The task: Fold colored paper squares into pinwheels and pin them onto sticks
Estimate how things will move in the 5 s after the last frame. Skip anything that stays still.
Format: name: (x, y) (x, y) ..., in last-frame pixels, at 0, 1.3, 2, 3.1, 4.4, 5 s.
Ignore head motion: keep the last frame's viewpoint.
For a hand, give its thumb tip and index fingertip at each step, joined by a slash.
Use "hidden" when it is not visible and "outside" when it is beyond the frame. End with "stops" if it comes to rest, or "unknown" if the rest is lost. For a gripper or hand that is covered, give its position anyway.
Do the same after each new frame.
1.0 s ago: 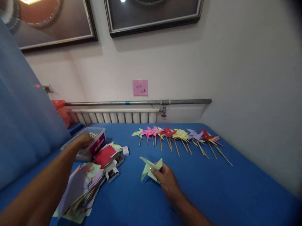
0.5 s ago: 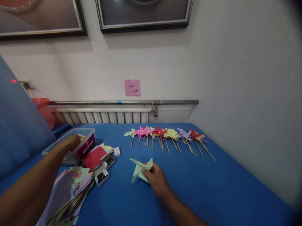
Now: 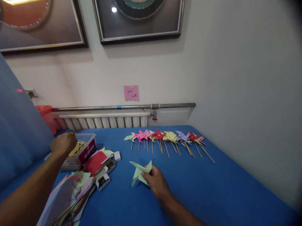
left hand: (76, 132)/(75, 139) (137, 168)/(137, 172) (135, 171)/(137, 176) stops

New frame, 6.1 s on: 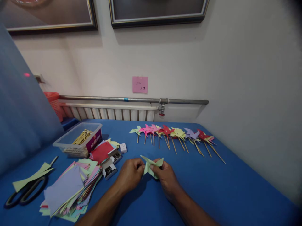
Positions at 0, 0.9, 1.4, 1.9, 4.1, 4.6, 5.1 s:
light green paper pinwheel: (151, 165) (150, 165) (151, 163) (152, 162) (147, 147) (146, 146) (160, 140)
thin wooden stick: hidden hidden hidden hidden (145, 164) (144, 163) (157, 155)
left hand: (143, 166)/(144, 171) (142, 167)/(144, 172) (142, 166)/(143, 171) (143, 173)/(143, 174) unknown
right hand: (149, 164)/(151, 164) (149, 164)/(152, 164) (149, 163)/(153, 163) (150, 160)/(152, 159) (141, 172)/(145, 176) (141, 170)/(144, 176) (155, 159)/(155, 166)

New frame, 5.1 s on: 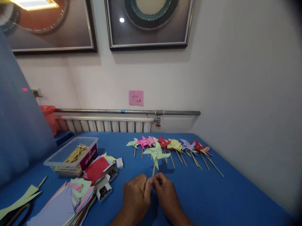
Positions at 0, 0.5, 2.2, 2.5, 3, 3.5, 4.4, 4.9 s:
light green paper pinwheel: (157, 153) (148, 145) (138, 142) stops
thin wooden stick: (154, 170) (149, 160) (137, 151) stops
left hand: (146, 178)/(149, 188) (154, 191)/(151, 194) (152, 192)/(152, 196) (150, 188)/(152, 191) (148, 190)/(149, 198) (148, 191)/(149, 197) stops
right hand: (152, 174)/(152, 182) (148, 164)/(147, 170) (139, 153)/(138, 155) (145, 168)/(147, 180) (137, 194)/(140, 206) (138, 195)/(140, 206) (139, 194)/(142, 204) (140, 193)/(143, 205)

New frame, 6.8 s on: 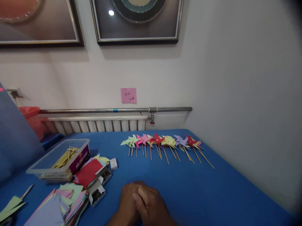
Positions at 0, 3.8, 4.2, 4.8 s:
right hand: (133, 192)/(137, 204) (128, 198)/(125, 184) (132, 191)/(129, 179) (133, 189)/(130, 178)

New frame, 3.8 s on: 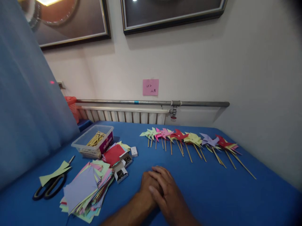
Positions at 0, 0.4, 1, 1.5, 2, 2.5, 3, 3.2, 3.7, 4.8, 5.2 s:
red paper square: (113, 154) (113, 154) (113, 154) (113, 154) (113, 154) (113, 154) (113, 154) (113, 154) (113, 154) (120, 152) (120, 152)
right hand: (150, 186)/(146, 173) (153, 181)/(150, 169) (154, 179)/(151, 168) (154, 178)/(151, 168) (155, 178)/(152, 168) (157, 171)/(156, 165) (157, 172)/(155, 167) stops

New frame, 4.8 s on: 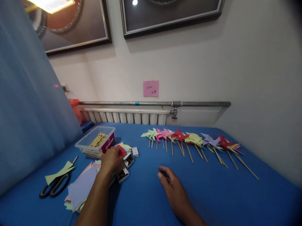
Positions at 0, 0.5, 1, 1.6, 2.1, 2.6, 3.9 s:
left hand: (120, 156)/(120, 155) (120, 155)/(120, 156) (117, 157)/(119, 155) (117, 158)/(119, 156) (118, 158)/(120, 156) (118, 159)/(119, 157) (114, 154)/(116, 155)

